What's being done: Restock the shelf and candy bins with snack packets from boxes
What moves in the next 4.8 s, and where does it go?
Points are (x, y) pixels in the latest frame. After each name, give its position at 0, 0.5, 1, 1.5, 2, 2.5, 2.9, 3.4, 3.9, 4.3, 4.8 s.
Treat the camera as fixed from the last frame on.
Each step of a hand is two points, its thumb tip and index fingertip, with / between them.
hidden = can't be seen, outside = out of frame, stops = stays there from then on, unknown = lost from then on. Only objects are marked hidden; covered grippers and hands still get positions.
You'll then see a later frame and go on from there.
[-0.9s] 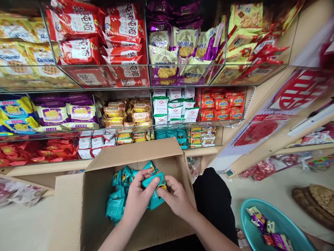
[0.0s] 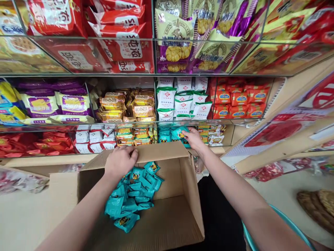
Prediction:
open cardboard box: (137, 199) (143, 192) (143, 192) (143, 191) (139, 190) (138, 197) (135, 199) (133, 205) stops
teal snack packet: hidden hidden hidden hidden hidden hidden (137, 184) (162, 193) (169, 205) (183, 199) (183, 200)
left hand: (137, 149)/(135, 152) (135, 149)/(135, 153) (135, 150)/(135, 155) (135, 150)/(134, 154) (135, 149)/(134, 154) (137, 165)/(141, 161) (143, 184)/(144, 182) (154, 185)/(152, 185) (169, 193)/(164, 185) (183, 207)/(180, 198) (174, 185)/(170, 197)
right hand: (182, 130)/(184, 129) (163, 123)/(162, 122) (165, 123)/(165, 121) unknown

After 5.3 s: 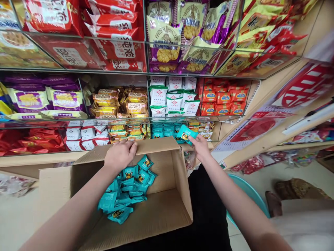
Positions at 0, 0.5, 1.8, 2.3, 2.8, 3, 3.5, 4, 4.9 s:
open cardboard box: (129, 192) (131, 189) (131, 185) (130, 188) (131, 189) (131, 189) (128, 187) (128, 189) (127, 196)
left hand: (137, 145)/(134, 147) (136, 145)/(134, 148) (136, 144)/(134, 148) (136, 145)/(134, 149) (135, 145)/(134, 148) (135, 145)/(133, 149) (134, 145)/(133, 149) (134, 146)/(133, 150) (133, 176)/(127, 163)
right hand: (188, 136)/(191, 136) (172, 119)/(171, 121) unknown

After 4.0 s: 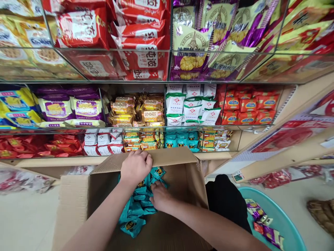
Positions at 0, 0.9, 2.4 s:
open cardboard box: (145, 204) (147, 215) (147, 215)
teal snack packet: (158, 184) (167, 194) (181, 218)
left hand: (150, 156)/(149, 158) (152, 190)/(145, 175) (179, 216)/(176, 198)
right hand: (152, 199)/(151, 191) (165, 199)/(164, 190) (179, 196)/(183, 208)

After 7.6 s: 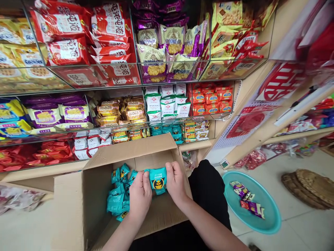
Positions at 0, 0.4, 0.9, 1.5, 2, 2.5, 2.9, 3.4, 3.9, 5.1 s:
open cardboard box: (133, 192) (133, 192) (134, 185) (136, 188) (136, 186) (137, 184) (137, 185) (138, 184) (139, 187) (133, 190)
teal snack packet: (157, 180) (164, 172) (192, 136) (177, 129) hidden hidden hidden hidden hidden hidden
left hand: (147, 174)/(149, 184) (154, 165)/(155, 174) (148, 141)/(145, 144) (148, 145)/(145, 148) (147, 145)/(145, 149) (147, 145)/(145, 149) (147, 145)/(145, 149) (146, 145)/(145, 149) (147, 146)/(145, 150) (144, 145)/(143, 147)
right hand: (168, 165)/(168, 173) (170, 170)/(170, 171) (191, 138)/(193, 137) (177, 127)/(178, 124) (176, 125)/(173, 121) (172, 124)/(171, 122) (168, 130)/(166, 127) (159, 127)/(161, 125) (163, 131)/(163, 129) (141, 180)/(143, 179)

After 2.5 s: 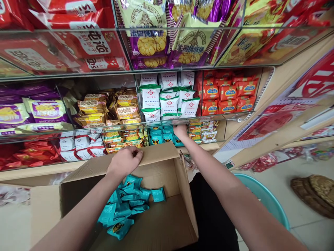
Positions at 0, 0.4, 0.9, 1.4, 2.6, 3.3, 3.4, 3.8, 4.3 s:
open cardboard box: (128, 201) (128, 203) (128, 201) (129, 205) (121, 212) (113, 237) stops
teal snack packet: hidden hidden hidden hidden (133, 196) (158, 211) (159, 212) (157, 216) (160, 204)
left hand: (142, 150)/(140, 154) (142, 151)/(140, 154) (141, 151)/(140, 154) (141, 152)/(140, 155) (138, 151)/(138, 152) (145, 195)/(153, 205) (146, 197)/(155, 206) (152, 196)/(164, 196) (160, 208)/(149, 172)
right hand: (174, 123)/(173, 119) (169, 129)/(166, 127) (158, 125)/(161, 123) (163, 131)/(163, 129) (134, 193)/(137, 190) (173, 189)/(174, 202) (177, 189)/(176, 202) (171, 226)/(177, 231) (171, 208)/(171, 188)

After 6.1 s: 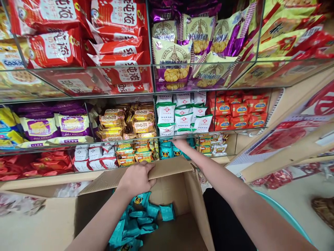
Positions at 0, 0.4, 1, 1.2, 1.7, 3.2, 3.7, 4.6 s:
open cardboard box: (140, 215) (141, 219) (143, 218) (141, 221) (137, 235) (137, 244) stops
teal snack packet: (167, 213) (167, 213) (167, 213) (167, 213) hidden (166, 235) (167, 225) (192, 215)
left hand: (153, 179)/(156, 166) (153, 180)/(156, 167) (153, 180)/(155, 167) (153, 180)/(155, 167) (155, 183)/(155, 169) (159, 211)/(160, 198) (161, 215)/(157, 208) (162, 207)/(163, 194)

